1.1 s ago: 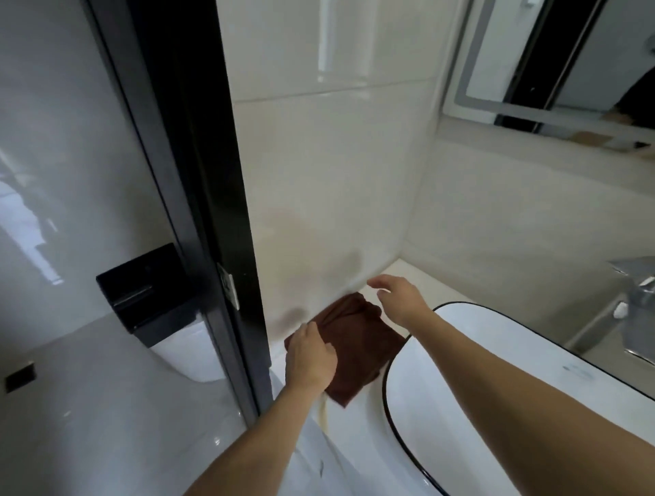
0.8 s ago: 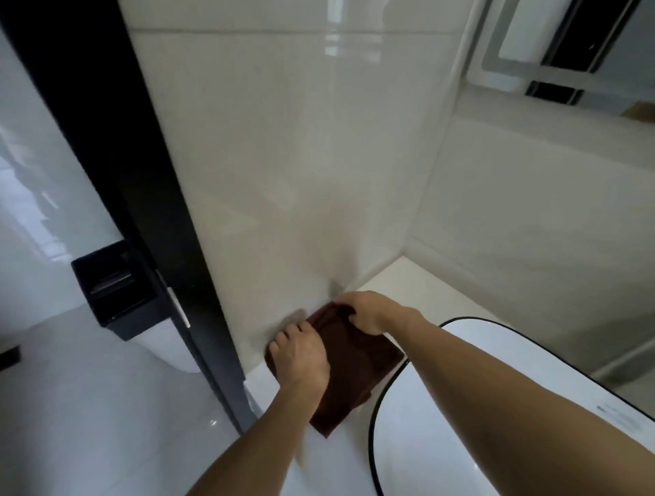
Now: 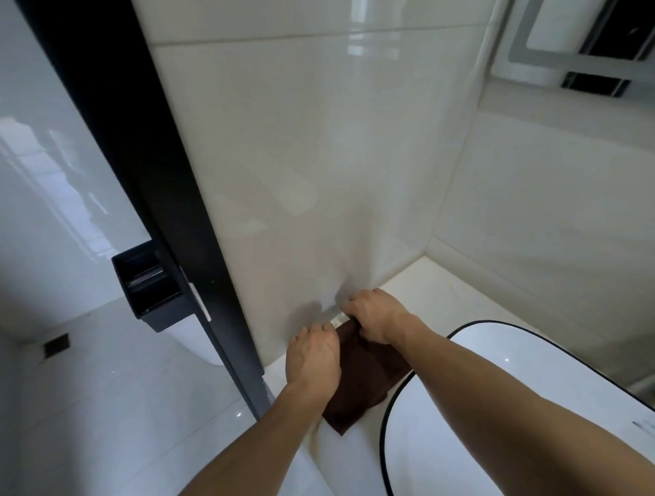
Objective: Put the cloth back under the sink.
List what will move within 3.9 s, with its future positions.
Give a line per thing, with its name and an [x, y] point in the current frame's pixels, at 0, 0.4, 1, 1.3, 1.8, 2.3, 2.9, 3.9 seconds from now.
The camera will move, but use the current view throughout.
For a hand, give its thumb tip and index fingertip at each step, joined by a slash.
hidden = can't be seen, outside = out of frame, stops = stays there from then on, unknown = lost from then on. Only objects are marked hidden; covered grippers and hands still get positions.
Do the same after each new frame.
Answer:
dark brown cloth: [358, 370] [383, 278] [419, 283] hidden hidden outside outside outside
left hand: [324, 343]/[329, 331] [355, 270]/[357, 262] outside/[224, 16] unknown
right hand: [361, 322]/[348, 309] [401, 260]/[396, 252] [452, 87]/[521, 62] unknown

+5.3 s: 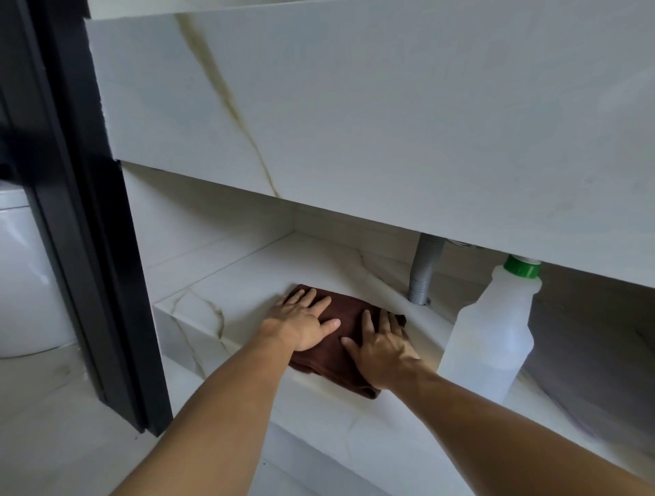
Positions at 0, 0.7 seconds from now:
left hand: [337, 318]/[328, 294] [325, 312]/[322, 291]
right hand: [344, 337]/[369, 309] [329, 351]/[365, 312]

